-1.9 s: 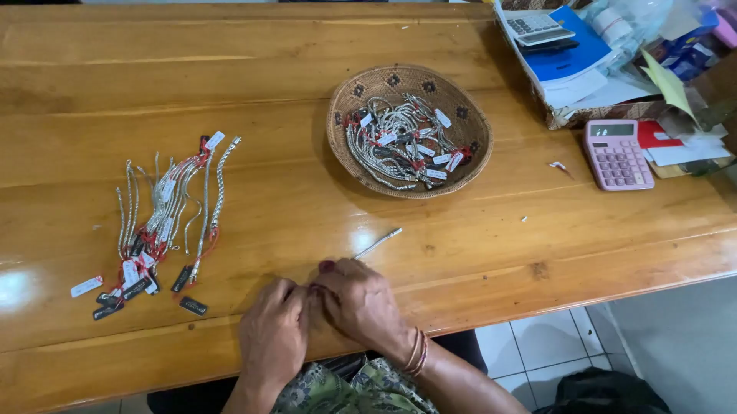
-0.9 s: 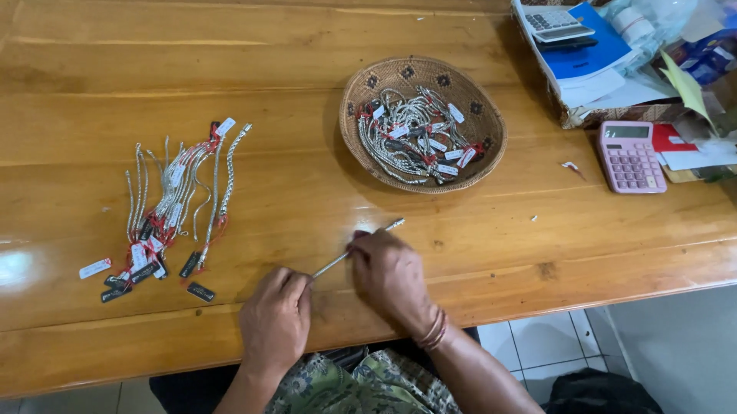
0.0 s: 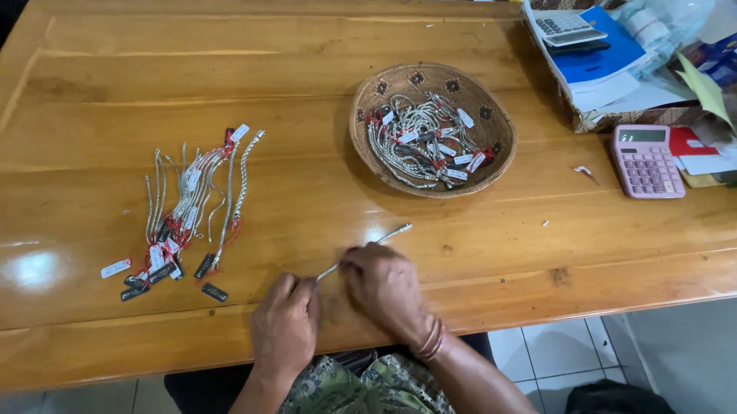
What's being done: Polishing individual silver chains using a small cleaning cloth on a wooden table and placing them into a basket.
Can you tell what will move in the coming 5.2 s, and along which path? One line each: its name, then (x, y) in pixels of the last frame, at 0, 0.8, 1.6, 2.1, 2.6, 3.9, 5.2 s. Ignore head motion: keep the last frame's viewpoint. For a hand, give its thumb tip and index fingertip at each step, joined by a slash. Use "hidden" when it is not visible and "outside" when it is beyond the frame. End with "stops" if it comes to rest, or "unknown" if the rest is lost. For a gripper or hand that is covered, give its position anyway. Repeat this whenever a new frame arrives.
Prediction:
silver chain with tags: (333, 269) (366, 252) (353, 261) (352, 262) (353, 262) (328, 277) (369, 254)
small maroon polishing cloth: (349, 254) (329, 262) (392, 238) (398, 237) (396, 238) (436, 244) (371, 221)
left hand: (316, 288)/(312, 293) (315, 287)/(315, 284) (317, 289)/(318, 286) (314, 288)/(315, 291) (316, 289)/(316, 279) (405, 261)/(400, 237) (370, 253)/(372, 254)
right hand: (351, 263)/(346, 269) (330, 276)/(326, 282) (401, 242)/(397, 243) (405, 244)/(397, 240) (401, 244)/(395, 240) (442, 246)/(437, 243) (375, 238)/(369, 233)

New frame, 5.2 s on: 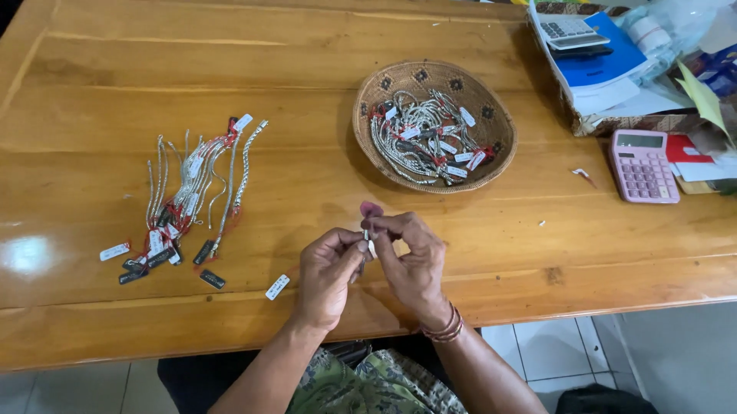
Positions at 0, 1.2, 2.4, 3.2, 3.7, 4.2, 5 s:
silver chain with tags: (367, 244) (353, 240) (363, 237) (362, 257) (361, 278) (360, 272) (357, 291)
small maroon polishing cloth: (371, 212) (367, 241) (371, 243) (369, 234) (372, 244) (374, 233) (369, 241)
left hand: (368, 244)/(371, 245) (350, 238)/(359, 237) (364, 259)/(366, 231) (365, 263)/(373, 243) (367, 263)/(379, 244) (357, 264)/(367, 243) (361, 266)/(376, 252)
right hand: (374, 228)/(368, 223) (364, 250)/(360, 250) (369, 254)/(367, 253) (372, 246)/(371, 242) (373, 259)/(368, 260) (391, 243)/(389, 245) (376, 251)/(375, 247)

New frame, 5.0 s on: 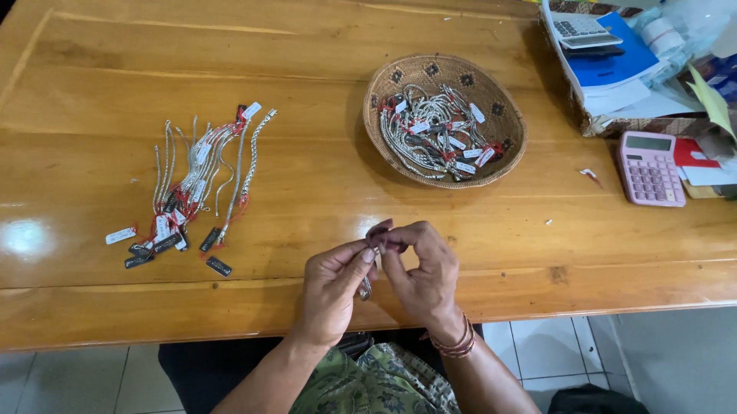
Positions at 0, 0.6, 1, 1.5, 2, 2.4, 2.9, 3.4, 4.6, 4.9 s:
silver chain with tags: (366, 282) (364, 291) (369, 279) (361, 289) (365, 252) (356, 285) (354, 292) (358, 292) (339, 276) (333, 275)
small maroon polishing cloth: (380, 232) (377, 235) (378, 229) (371, 231) (372, 225) (368, 231) (374, 243) (389, 220) (376, 227) (370, 242)
left hand: (371, 257)/(385, 244) (371, 256)/(386, 250) (373, 257)/(383, 252) (370, 257)/(374, 262) (365, 255)/(370, 250) (364, 255)/(369, 267) (361, 255)/(374, 238) (367, 256)/(379, 246) (362, 254)/(365, 249) (365, 252)/(369, 248)
right hand: (387, 242)/(386, 239) (378, 255)/(375, 247) (383, 243)/(380, 230) (381, 247)/(371, 239) (381, 238)/(371, 231) (377, 254)/(366, 242) (374, 258)/(370, 245) (398, 238)/(400, 230) (378, 247)/(373, 238) (377, 257)/(367, 247)

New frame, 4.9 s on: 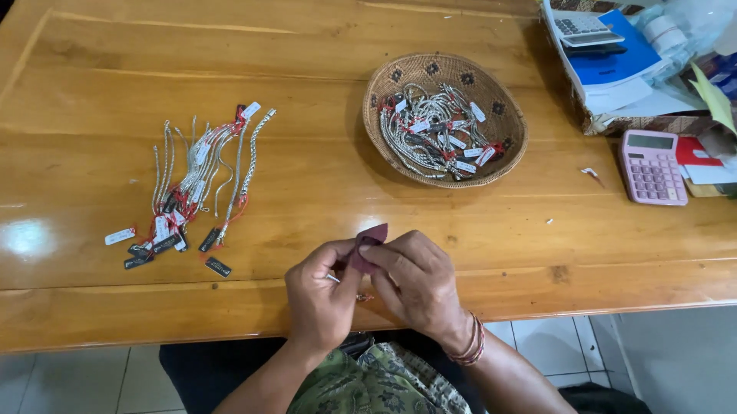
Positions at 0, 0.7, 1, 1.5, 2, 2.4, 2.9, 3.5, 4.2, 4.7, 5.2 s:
silver chain with tags: (333, 277) (335, 239) (323, 249) (336, 259) (355, 260) (355, 250) (356, 262) (341, 267) (340, 275) (362, 259) (361, 265)
small maroon polishing cloth: (370, 244) (369, 277) (383, 267) (386, 239) (376, 252) (414, 246) (375, 253) (370, 259) (375, 262) (381, 254) (369, 251)
left hand: (365, 254)/(369, 250) (302, 212)/(298, 207) (288, 230)/(277, 226) (306, 262)/(294, 258) (359, 266)/(367, 263) (354, 248)/(362, 254) (365, 260)/(377, 267) (361, 264)/(373, 266) (366, 269)/(376, 275) (357, 262)/(368, 273) (359, 261)/(369, 280)
right hand: (376, 259)/(367, 249) (376, 270)/(367, 267) (383, 267)/(364, 260) (390, 251)/(386, 260) (379, 244)/(368, 250) (425, 228)/(415, 262) (370, 248)/(364, 239) (368, 251)/(364, 256) (371, 259)/(368, 259) (378, 252)/(368, 239) (371, 247)/(367, 250)

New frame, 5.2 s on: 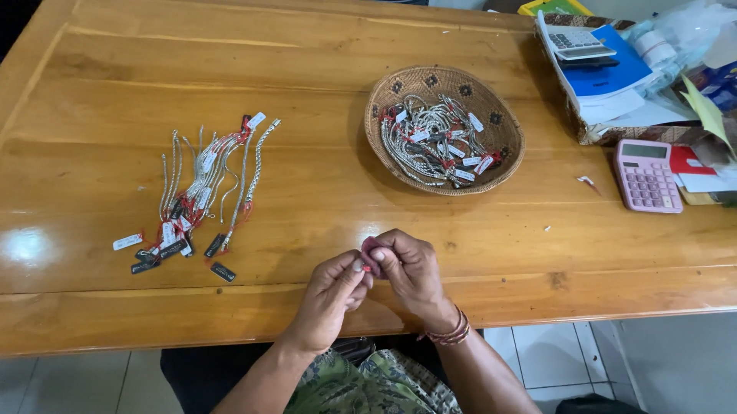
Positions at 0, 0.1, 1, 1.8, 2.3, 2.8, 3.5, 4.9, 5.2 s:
silver chain with tags: (364, 268) (361, 269) (357, 262) (361, 250) (358, 265) (286, 138) (300, 137) hidden (294, 143)
small maroon polishing cloth: (372, 254) (374, 263) (385, 245) (359, 259) (347, 253) (384, 238) hidden hidden hidden
silver chain with thick clasp: hidden hidden hidden hidden hidden hidden hidden (481, 92) (454, 117)
silver chain with red string: hidden hidden hidden hidden hidden hidden hidden (439, 165) (422, 173)
left hand: (362, 264)/(371, 283) (358, 262)/(364, 284) (353, 260)/(361, 284) (358, 262)/(369, 277) (356, 260)/(362, 275) (288, 99)/(285, 105) (277, 163)/(269, 162) (340, 167)/(328, 117) (411, 190)/(418, 169)
right hand: (374, 250)/(370, 253) (369, 261)/(365, 258) (388, 232)/(380, 245) (364, 260)/(360, 252) (357, 253)/(351, 244) (387, 241)/(380, 245) (462, 163)/(459, 180) (494, 66)/(500, 70) (476, 75)/(476, 80)

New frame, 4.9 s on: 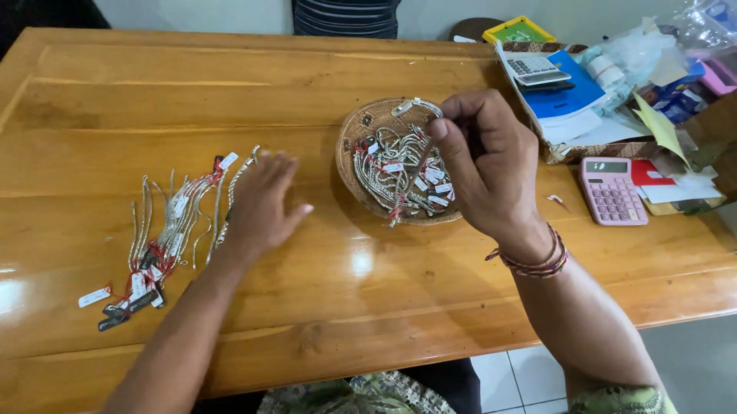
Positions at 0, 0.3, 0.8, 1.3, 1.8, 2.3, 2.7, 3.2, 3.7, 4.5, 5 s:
silver chain with thick clasp: (428, 144) (412, 159) (446, 205) (488, 214) (420, 250) (399, 267) (407, 256) (377, 285) (393, 317) (371, 294) (375, 292)
left hand: (310, 206)/(296, 158) (381, 227)/(387, 205) (390, 236)/(376, 229) (370, 223)/(370, 218) (373, 221)/(377, 211) (367, 215)/(372, 203) (369, 231)/(374, 220) (378, 262)/(379, 262) (383, 235)/(381, 229) (342, 310)/(338, 308) (347, 290)/(341, 279)
right hand: (437, 121)/(445, 123) (422, 129)/(424, 132) (461, 181)/(458, 180) (561, 199)/(555, 196) (444, 224)/(438, 227) (393, 273)/(400, 268) (398, 254)/(397, 266) (375, 297)/(369, 307) (386, 317)/(375, 301) (391, 266)/(393, 256) (370, 244)/(383, 252)

